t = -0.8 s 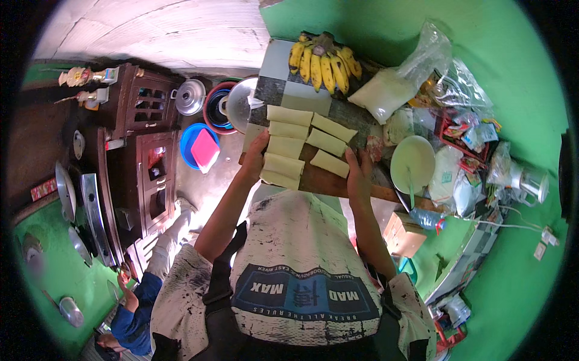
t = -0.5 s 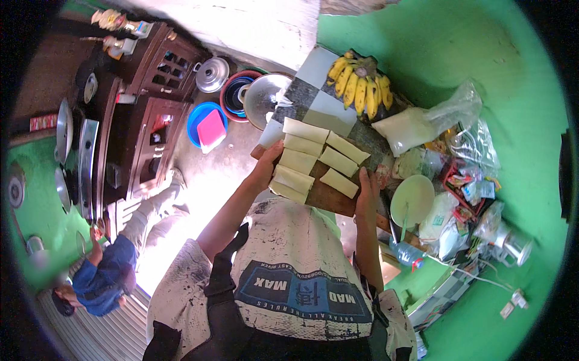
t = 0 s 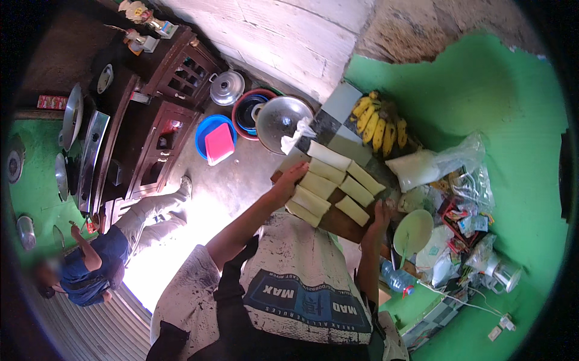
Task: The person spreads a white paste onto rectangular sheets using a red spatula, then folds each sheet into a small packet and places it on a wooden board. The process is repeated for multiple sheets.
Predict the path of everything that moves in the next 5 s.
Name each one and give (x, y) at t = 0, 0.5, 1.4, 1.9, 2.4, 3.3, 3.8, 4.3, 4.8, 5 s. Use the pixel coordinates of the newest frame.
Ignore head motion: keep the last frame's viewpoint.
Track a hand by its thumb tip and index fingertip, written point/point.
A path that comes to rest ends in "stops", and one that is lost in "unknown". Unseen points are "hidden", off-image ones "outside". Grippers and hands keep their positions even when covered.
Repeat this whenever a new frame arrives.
wooden board with folded packets: (335, 191) (337, 189) (330, 172) (343, 175) stops
white bowl of paste: (413, 233) (413, 233) (413, 233) (410, 232) (396, 229) (317, 191) (266, 182) (264, 178) (262, 174) (263, 173)
metal spoon: (404, 253) (404, 253) (404, 253) (402, 250) (387, 252) (338, 228) (287, 212) (290, 203) (285, 201) (290, 197)
left hand: (306, 164)/(317, 166) (311, 158)/(322, 163) (301, 137)/(310, 142) (338, 168)/(335, 155) (381, 215)/(382, 201) (290, 167)/(306, 158) (227, 171)/(248, 161) unknown
right hand: (380, 203)/(379, 197) (382, 207)/(383, 197) (412, 257)/(416, 257) (411, 247)/(407, 249) (399, 245)/(396, 240) (346, 241)/(344, 228) (289, 236)/(291, 223) (292, 222)/(288, 210) (290, 215)/(286, 204) (293, 214)/(289, 202)

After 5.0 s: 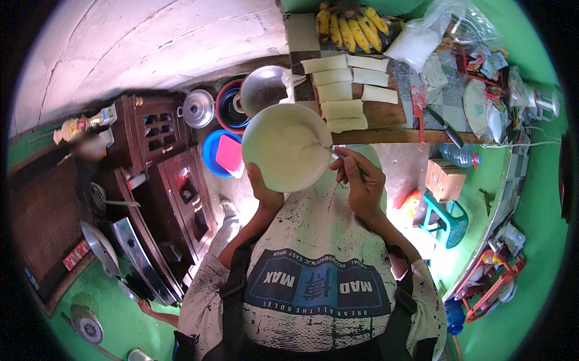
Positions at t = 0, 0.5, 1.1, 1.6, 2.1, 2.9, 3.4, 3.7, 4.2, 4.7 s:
wooden board with folded packets: (358, 94) (358, 94) (358, 94) (358, 94) (358, 94) (357, 96) (314, 110) (245, 139) (183, 160) (146, 146)
white bowl of paste: (287, 148) (287, 146) (388, 138) (454, 112) (450, 106) (454, 111) (454, 111) (454, 111) hidden hidden
metal spoon: (330, 150) (338, 156) (417, 152) (471, 132) (467, 128) (467, 128) hidden hidden hidden hidden
left hand: (244, 162)/(258, 138) (259, 152)/(273, 134) (368, 150)/(361, 127) (285, 92)/(299, 99) (292, 90)/(314, 96) (319, 90)/(325, 103) (259, 126)/(278, 122) (203, 170)/(219, 151) (171, 195)/(179, 173) (149, 200)/(162, 195)
right hand: (344, 162)/(331, 155) (357, 165)/(354, 152) (407, 156)/(399, 155) (461, 133)/(455, 137) (455, 125)/(450, 125) (402, 106)/(403, 93) (378, 112)/(373, 103) (298, 118)/(297, 116) (195, 124)/(201, 125) (151, 121)/(158, 122)

